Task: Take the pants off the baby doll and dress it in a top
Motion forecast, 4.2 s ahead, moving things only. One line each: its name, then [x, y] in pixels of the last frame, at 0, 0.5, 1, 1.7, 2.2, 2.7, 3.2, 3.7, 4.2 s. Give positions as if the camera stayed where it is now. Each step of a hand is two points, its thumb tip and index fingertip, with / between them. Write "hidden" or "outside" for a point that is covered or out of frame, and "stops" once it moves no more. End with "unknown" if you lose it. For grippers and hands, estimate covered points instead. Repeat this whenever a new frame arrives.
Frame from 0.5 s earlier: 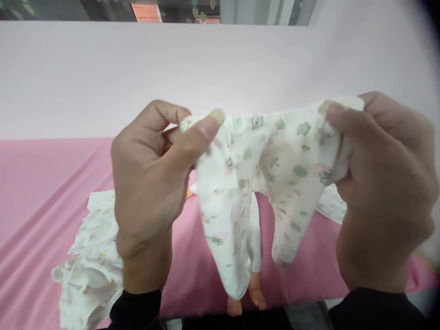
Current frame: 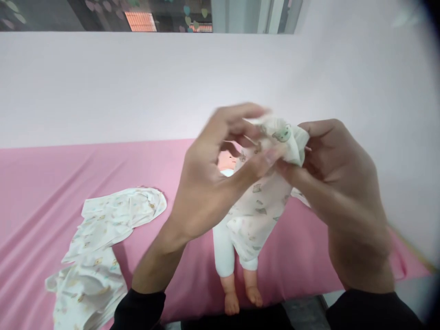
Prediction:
white baby pants with green print: [265, 188] [304, 178] [282, 251] [289, 246] [298, 218] [298, 159] [301, 164] stops
white baby top with yellow print: [115, 215] [115, 215] [115, 215] [115, 215] [115, 215] [115, 215] [115, 215] [115, 215] [120, 200]
left hand: [274, 152]/[261, 116] [276, 213]/[275, 201] [284, 230]/[276, 229] [286, 229]/[284, 222] [223, 214]/[224, 210] [175, 230]/[178, 229] [141, 257]/[122, 251] [142, 240]/[120, 234] [111, 191]/[114, 187]
right hand: [278, 162]/[290, 144] [350, 112]/[364, 94] [300, 219]/[291, 204] [287, 244]/[280, 231] [300, 225]/[298, 218] [303, 160]/[310, 157] [294, 175]/[296, 170] [280, 194]/[279, 187] [282, 208]/[281, 200]

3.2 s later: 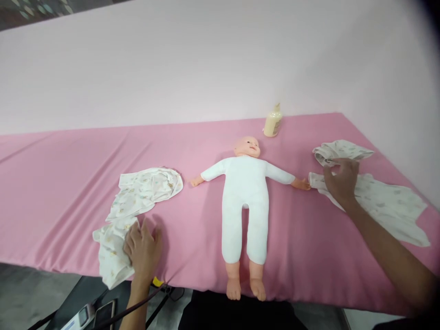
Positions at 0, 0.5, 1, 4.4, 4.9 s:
white baby top with yellow print: [144, 189] [144, 189] [144, 176] [174, 290] [192, 219]
left hand: [158, 228]/[145, 220] [160, 214]/[143, 206] [132, 169]/[135, 165] unknown
right hand: [326, 167]/[331, 160] [303, 188]/[303, 179] [302, 205]/[303, 196] [226, 190]/[254, 204] [216, 174]/[220, 174]

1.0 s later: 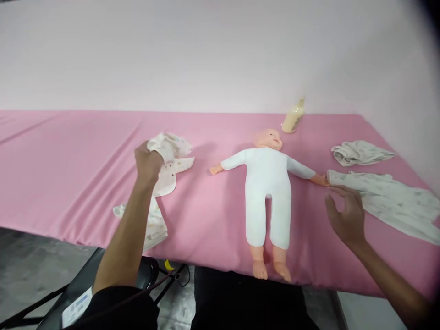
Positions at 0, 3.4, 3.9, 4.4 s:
white baby top with yellow print: [168, 158] [227, 256] [212, 204] [212, 207]
right hand: [328, 196]/[329, 188] [287, 166]/[308, 182] [242, 161]/[244, 162] [283, 164]/[275, 172]

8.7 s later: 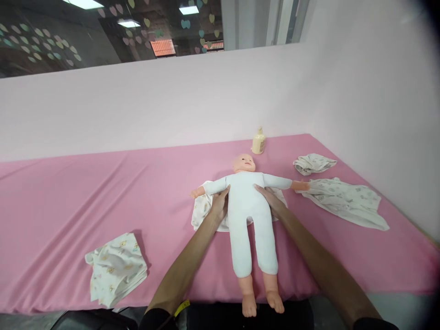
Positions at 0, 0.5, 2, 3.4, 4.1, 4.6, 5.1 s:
white baby top with yellow print: [220, 213] [219, 210] [216, 207] [217, 210] [228, 195] [228, 195] [258, 198]
left hand: [231, 188]/[230, 185] [207, 209]/[203, 207] [209, 190]/[203, 191] [223, 182]/[221, 184] [278, 194]/[285, 184] [276, 183]/[271, 176] [274, 179]/[267, 174]
right hand: [256, 186]/[254, 184] [258, 190]/[257, 195] [212, 182]/[211, 172] [220, 199]/[217, 192] [293, 199]/[294, 191] [288, 184]/[289, 178] [279, 186]/[280, 187]

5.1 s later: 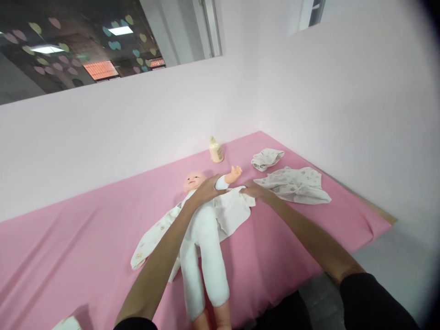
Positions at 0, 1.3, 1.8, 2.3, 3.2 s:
left hand: [229, 189]/[223, 186] [240, 184]/[237, 182] [240, 184]/[235, 183] [238, 181]/[233, 182] [240, 194]/[234, 193]

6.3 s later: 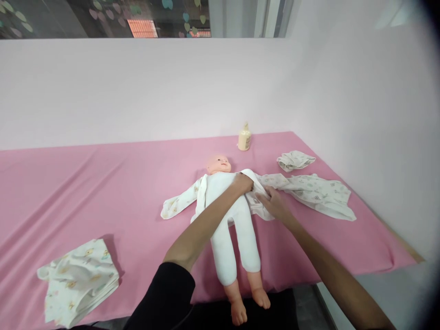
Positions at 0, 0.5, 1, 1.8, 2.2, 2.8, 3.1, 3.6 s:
white baby top with yellow print: [251, 195] [247, 193] [226, 200] [229, 202] [231, 197] stops
left hand: [251, 188]/[251, 183] [240, 184]/[239, 178] [204, 214]/[201, 220] [215, 187]/[207, 183] [216, 178]/[210, 179] unknown
right hand: [258, 195]/[260, 193] [253, 201]/[254, 202] [248, 201]/[248, 202] [248, 185]/[251, 185] [237, 174]/[240, 177] [227, 179]/[228, 177] [231, 177]/[232, 179] [232, 171]/[240, 175]

